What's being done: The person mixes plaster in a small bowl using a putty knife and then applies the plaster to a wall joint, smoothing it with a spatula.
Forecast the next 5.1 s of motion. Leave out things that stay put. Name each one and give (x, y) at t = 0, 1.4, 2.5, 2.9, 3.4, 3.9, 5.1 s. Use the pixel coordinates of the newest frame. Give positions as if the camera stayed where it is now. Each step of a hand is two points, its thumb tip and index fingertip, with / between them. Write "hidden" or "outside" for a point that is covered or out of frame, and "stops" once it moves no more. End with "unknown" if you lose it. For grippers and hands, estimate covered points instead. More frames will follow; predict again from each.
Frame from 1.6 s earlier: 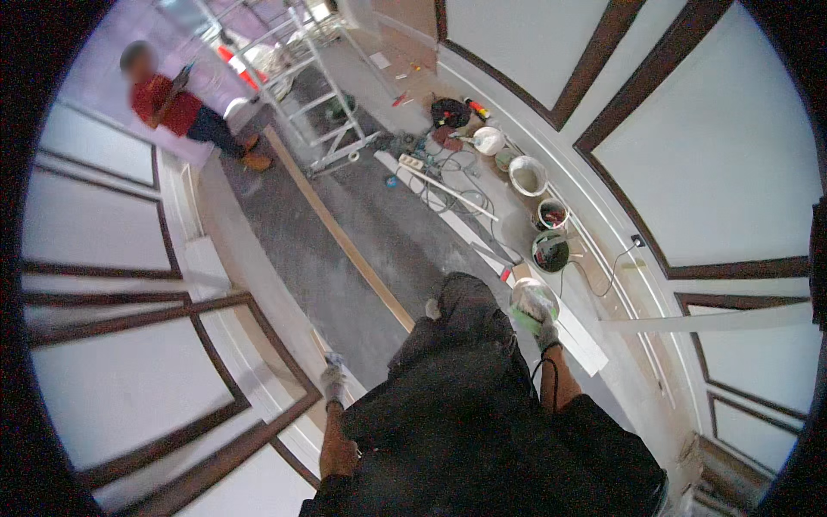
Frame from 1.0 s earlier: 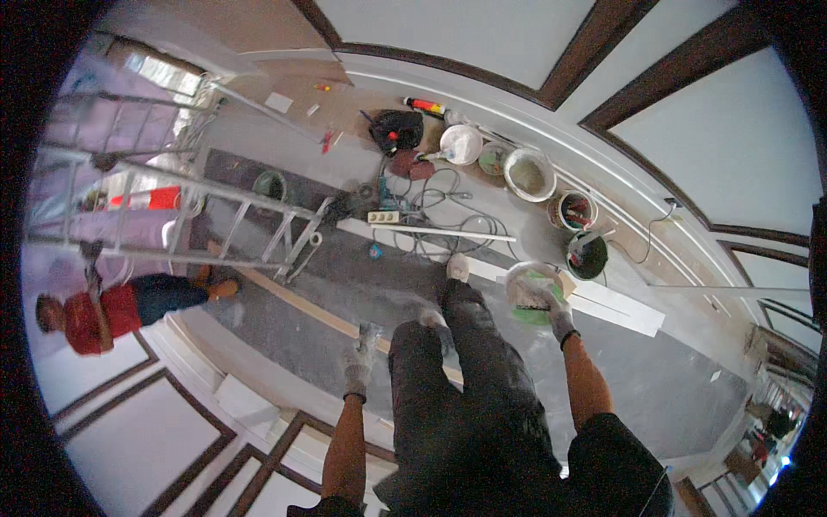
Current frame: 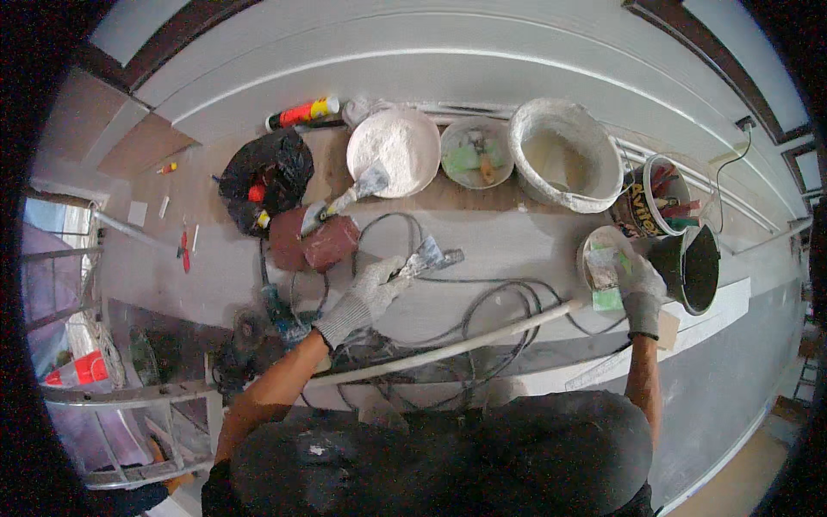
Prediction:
small plaster-stained bowl with green scraper: (606, 261) (631, 303) stops
wide putty knife with wooden handle: (416, 262) (457, 317) (393, 310) (412, 307) (389, 328) stops
white mixing bowl with handle: (477, 153) (477, 153) (477, 153) (477, 153) (477, 153) (523, 249) (485, 202)
green plastic spatula: (465, 160) (465, 160) (465, 160) (512, 262) (441, 342) (411, 300) (416, 279)
narrow putty knife with wooden handle: (483, 158) (483, 158) hidden hidden (454, 348) (555, 255) (545, 209)
left hand: (409, 279)/(410, 274) (447, 331)/(455, 322) (381, 313)/(379, 301) (400, 308)/(395, 296) (421, 305)/(439, 311) (402, 309)/(400, 275) (388, 280)/(398, 272)
right hand: (619, 265)/(631, 262) (461, 316)/(476, 296) (524, 260)/(522, 226) (521, 269)/(518, 243) (478, 334)/(456, 315) (556, 263)/(563, 255) (553, 237)/(553, 224)

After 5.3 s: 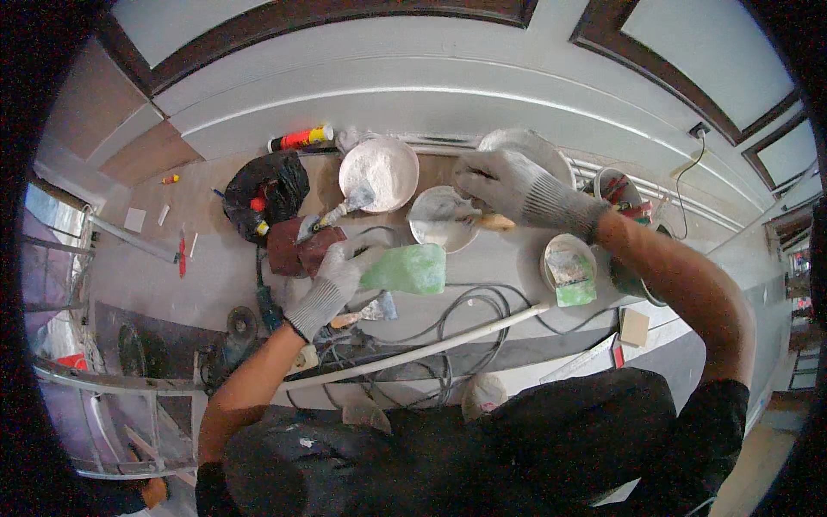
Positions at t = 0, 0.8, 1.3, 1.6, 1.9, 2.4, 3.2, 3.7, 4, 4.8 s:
green plastic spatula: (402, 269) (400, 284) (411, 251) (431, 259) (413, 230) (406, 253) (374, 272) (380, 270) (376, 274) (379, 278)
narrow putty knife with wooden handle: (482, 218) (439, 275) stops
small translucent plastic cup: hidden hidden hidden hidden hidden hidden (516, 186) (518, 177) (511, 170) (492, 169)
left hand: (379, 251)/(387, 252) (384, 275)/(388, 274) (383, 254)/(390, 253) (393, 252)/(399, 243) (376, 237)/(376, 215) (396, 260)/(397, 255) (372, 278)/(372, 279) (383, 275)/(379, 278) (379, 278)/(373, 283) (384, 280)/(383, 283)
right hand: (470, 183)/(466, 180) (444, 244)/(447, 239) (430, 241)/(429, 240) (406, 263)/(376, 221) (402, 220)/(397, 208) (491, 183)/(482, 171) (515, 185)/(516, 184) (526, 170)/(520, 144) (527, 159)/(533, 155) (510, 158)/(516, 152)

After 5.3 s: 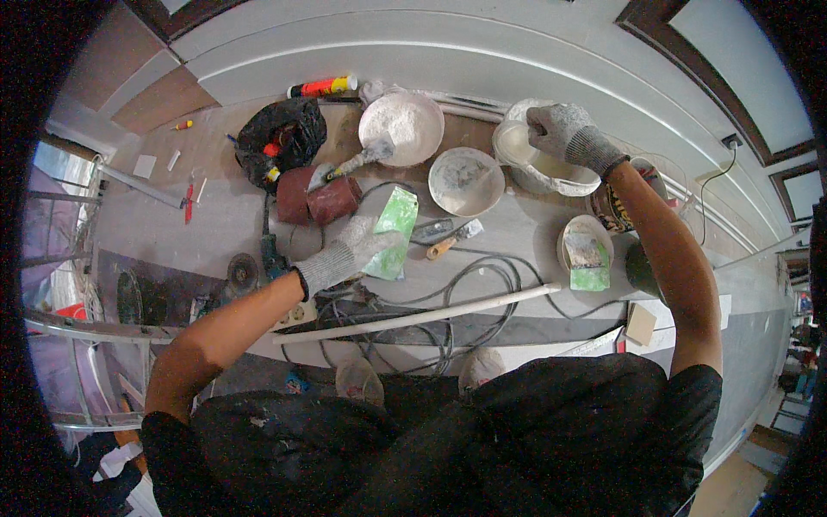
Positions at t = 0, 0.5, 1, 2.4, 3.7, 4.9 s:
green plastic spatula: (393, 233) (391, 235) (391, 235) (394, 235) (408, 230) (395, 251)
small translucent plastic cup: (514, 141) (522, 136) (546, 144) (520, 139) (545, 155) (531, 147)
left hand: (401, 237)/(399, 240) (401, 238)/(398, 240) (398, 240)/(398, 242) (399, 240)/(401, 240) (410, 223)/(408, 221) (403, 235)/(404, 248)
right hand: (533, 134)/(539, 128) (544, 127)/(550, 123) (563, 134)/(566, 127) (539, 131)/(544, 127) (545, 134)/(547, 110) (489, 199)/(489, 212)

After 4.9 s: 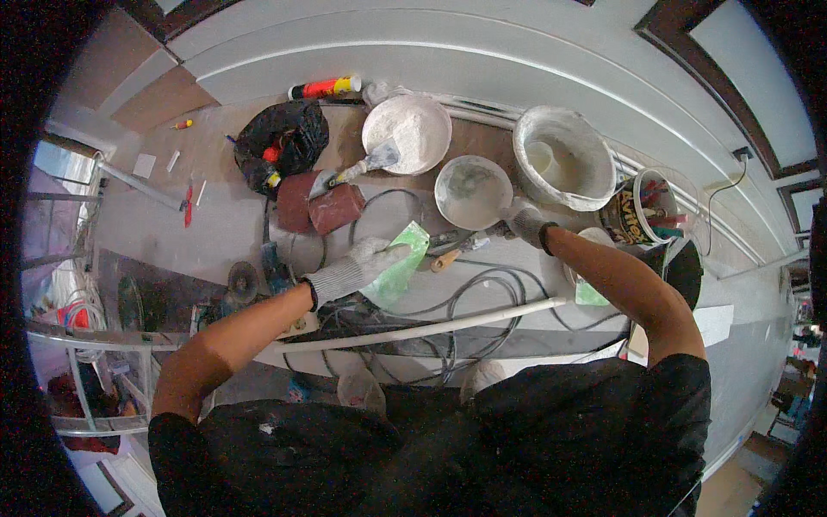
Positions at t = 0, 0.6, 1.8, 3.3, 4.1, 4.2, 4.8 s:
white mixing bowl with handle: (473, 193) (457, 179) (544, 137) (512, 131) (534, 127) stops
right hand: (493, 207)/(493, 220) (494, 193)/(495, 211) (565, 168)/(569, 178) (546, 163)/(542, 172) (555, 165)/(551, 176) stops

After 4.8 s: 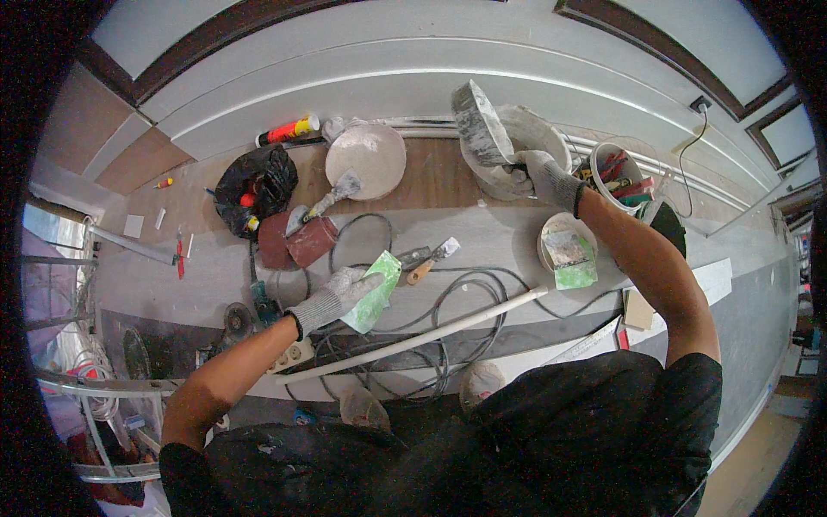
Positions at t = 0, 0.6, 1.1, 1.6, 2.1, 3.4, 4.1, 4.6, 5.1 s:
white mixing bowl with handle: (482, 127) (435, 163) (428, 196) (440, 204) (428, 203) stops
green plastic spatula: (372, 291) (374, 294) (371, 302) (374, 289) (386, 279) (334, 286) (286, 357) (301, 368) (317, 368)
putty knife with yellow and black handle: (329, 198) (329, 198) (329, 198) (329, 198) (329, 198) (391, 163) (392, 189) (393, 171) (446, 196)
left hand: (381, 279)/(383, 287) (381, 281)/(381, 291) (379, 288)/(378, 300) (378, 279)/(381, 288) (385, 277)/(387, 282) (334, 288)/(330, 294) (284, 359)/(289, 355) (300, 371)/(303, 373) (307, 367)/(317, 364)
right hand: (508, 156)/(504, 168) (479, 171)/(481, 191) (463, 201)/(469, 218) (469, 213)/(473, 223) (416, 215)/(431, 213) (413, 146)/(418, 148) (398, 193)/(392, 199) (416, 178)/(407, 181) (474, 205)/(465, 201)

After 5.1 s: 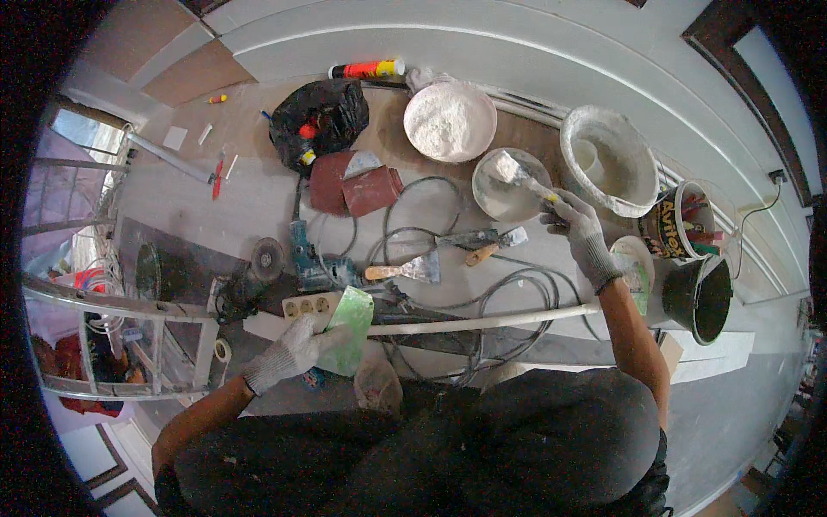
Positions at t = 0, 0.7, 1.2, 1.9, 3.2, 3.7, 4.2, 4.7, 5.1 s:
putty knife with yellow and black handle: (529, 182) (546, 191) (481, 144) (511, 154) (466, 141) (512, 165) (545, 202) (545, 180) (472, 143)
left hand: (334, 327)/(345, 326) (346, 338)/(354, 330) (341, 340)/(346, 339) (343, 342)/(349, 339) (336, 345)/(338, 347) (347, 337)/(354, 334) (361, 336)/(362, 335) (357, 334)/(357, 337) (343, 334)/(345, 334)
right hand: (557, 201)/(546, 194) (573, 216)/(573, 193) (497, 150)/(497, 148) (543, 175)/(534, 164) (479, 146)/(473, 145) (544, 180)/(533, 169) (570, 213)/(566, 200) (568, 203)/(569, 182) (492, 148)/(490, 140)

